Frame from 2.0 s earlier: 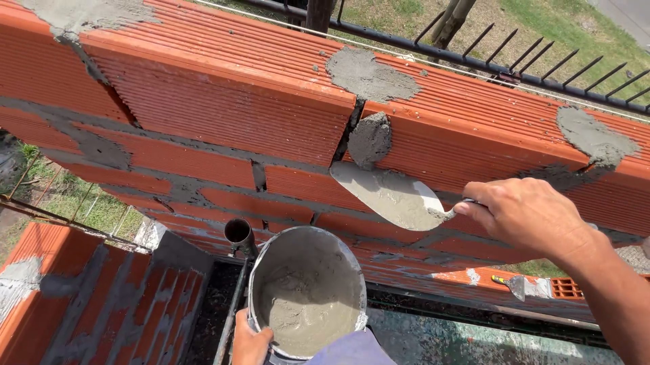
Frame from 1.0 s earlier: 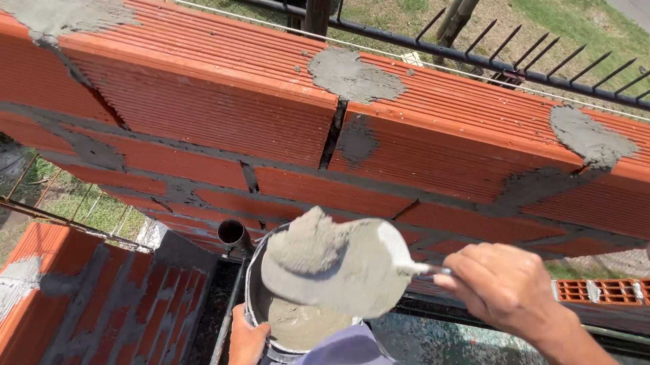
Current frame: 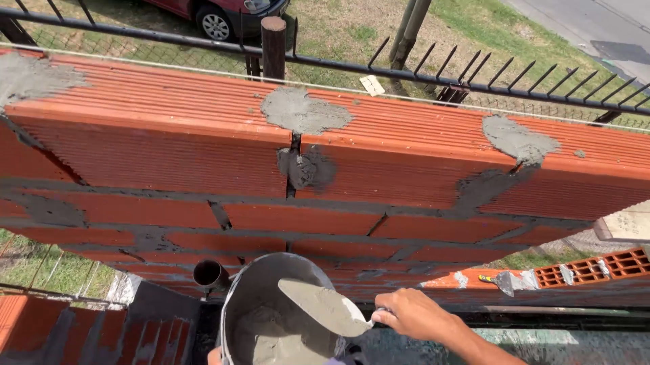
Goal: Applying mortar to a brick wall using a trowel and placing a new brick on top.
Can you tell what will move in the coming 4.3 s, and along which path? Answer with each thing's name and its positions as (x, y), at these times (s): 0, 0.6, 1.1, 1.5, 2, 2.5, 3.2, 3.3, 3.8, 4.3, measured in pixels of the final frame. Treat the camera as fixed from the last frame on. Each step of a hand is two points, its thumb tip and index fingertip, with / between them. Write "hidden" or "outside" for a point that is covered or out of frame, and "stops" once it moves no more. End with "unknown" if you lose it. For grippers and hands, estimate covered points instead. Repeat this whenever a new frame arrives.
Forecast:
metal trowel with wooden handle: (330, 309) (323, 353) (352, 298) (327, 338) (330, 256) (336, 278) (333, 210) (340, 206) (370, 221) (299, 309)
gray mortar bucket: (285, 319) (293, 314) (311, 311) (280, 306) (273, 323) (278, 321) (274, 320) (274, 320) (279, 312) (283, 314)
right hand: (375, 308)/(391, 308) (352, 351)/(360, 363) (381, 311)/(392, 316) (385, 333)/(391, 326) (358, 271)/(362, 280) (383, 282)/(401, 279) (387, 215)/(409, 213) (398, 211)/(420, 208) (437, 246)/(456, 248) (344, 323)/(362, 330)

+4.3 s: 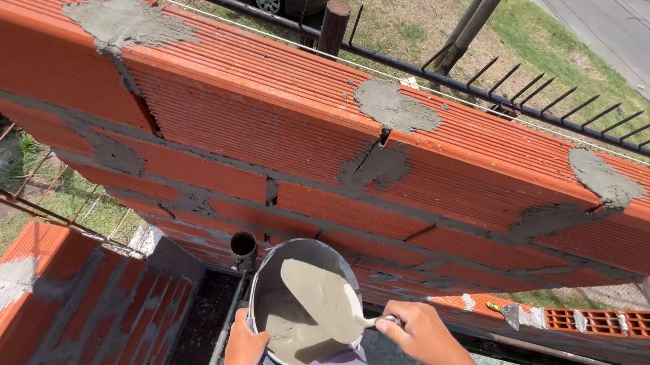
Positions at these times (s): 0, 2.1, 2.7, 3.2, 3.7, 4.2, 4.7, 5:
metal trowel with wooden handle: (329, 302) outside outside outside outside outside outside (470, 345)
gray mortar bucket: (303, 302) hidden hidden (502, 357) (499, 348) (497, 348) (473, 336) (417, 328)
right hand: (373, 326)/(387, 336) outside outside outside outside outside outside outside

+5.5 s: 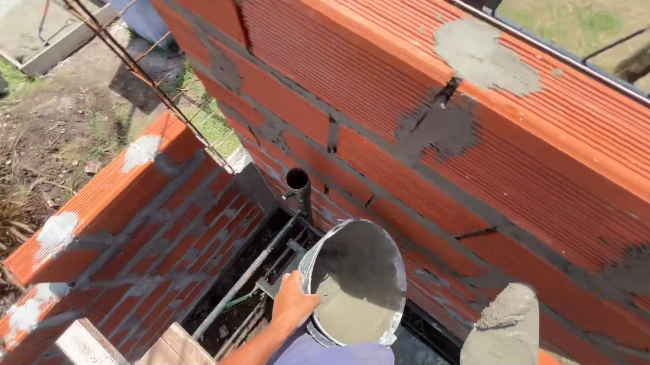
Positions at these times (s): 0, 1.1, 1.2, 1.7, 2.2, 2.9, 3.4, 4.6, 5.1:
metal trowel with wooden handle: (505, 335) (408, 312) (403, 319) (430, 310) (444, 296) (441, 308) (474, 294) (481, 255) (189, 284)
gray mortar bucket: (353, 284) (370, 285) (379, 287) (406, 295) (392, 290) (369, 291) (376, 291) (332, 292) (256, 295)
left hand: (312, 298)/(302, 291) (326, 322)/(321, 318) (333, 325)/(326, 320) (352, 323)/(348, 316) (337, 307)/(335, 303) (317, 318)/(308, 317) (325, 316)/(320, 314) (289, 325)/(285, 328) (224, 347)/(227, 343)
right hand: (454, 314)/(448, 344) (453, 348)/(452, 344) (442, 350)/(438, 356) (465, 329)/(463, 336) (495, 345)/(500, 342) (493, 342)/(491, 347) (521, 329)/(537, 333) (554, 311)/(589, 329) (257, 270)/(272, 264)

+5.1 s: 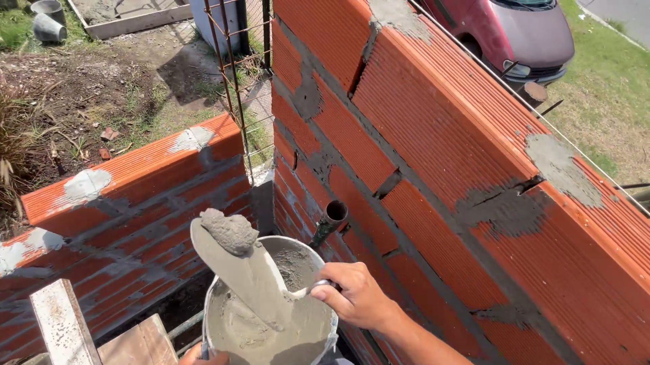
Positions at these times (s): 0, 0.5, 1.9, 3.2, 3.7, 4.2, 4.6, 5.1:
metal trowel with wooden handle: (252, 276) (315, 169) (316, 233) (301, 245) (286, 265) (289, 231) (279, 250) (304, 217)
gray mortar bucket: (270, 309) (254, 287) (283, 253) (256, 237) (260, 244) (265, 248) (237, 258) (256, 245)
left hand: (225, 353)/(228, 350) (216, 324)/(209, 330) (227, 289)/(228, 286) (211, 281)/(205, 284) (214, 288)/(207, 293) (218, 289)/(213, 289) (194, 294)/(195, 293) (208, 275)/(199, 282)
right hand: (319, 283)/(326, 282) (343, 207)/(345, 217) (351, 252)/(365, 255) (334, 266)/(338, 272) (310, 268)/(315, 280) (314, 235)/(322, 239) (334, 239)/(335, 254) (338, 232)/(346, 246)

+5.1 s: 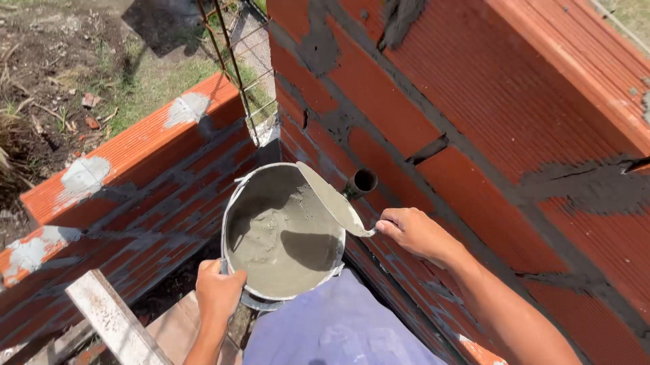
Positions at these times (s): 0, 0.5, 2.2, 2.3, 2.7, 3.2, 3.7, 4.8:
metal trowel with wooden handle: (337, 205) (321, 211) (380, 153) (373, 175) (331, 228) (304, 259) (275, 259) (412, 99)
gray mortar bucket: (283, 233) (283, 244) hidden (270, 232) (291, 227) (295, 236) (292, 237) (295, 244)
left hand: (240, 273)/(232, 281) (243, 281)/(245, 272) unknown
right hand: (378, 219)/(389, 232) (365, 257)/(374, 269) (382, 201)/(380, 213) (383, 223)/(384, 227) (383, 237)/(384, 233) (345, 262)/(349, 252) (328, 262)/(327, 262) (414, 166)/(406, 167)

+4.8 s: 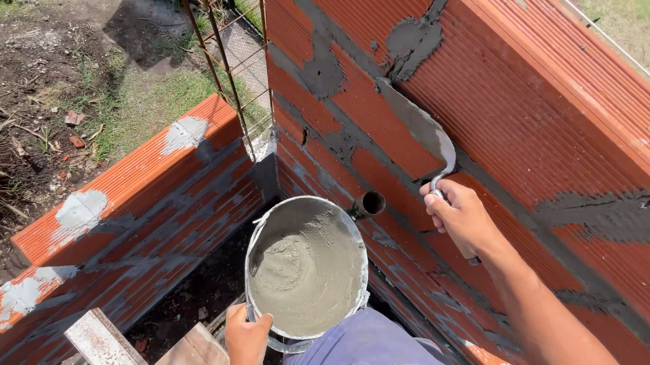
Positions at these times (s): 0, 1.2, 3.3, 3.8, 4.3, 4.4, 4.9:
metal trowel with wooden handle: (425, 130) (411, 113) (431, 305) outside outside outside outside
gray mortar bucket: (307, 270) (309, 262) hidden hidden hidden outside outside
right hand: (430, 196)/(421, 196) (409, 188)/(406, 183) outside outside outside outside outside

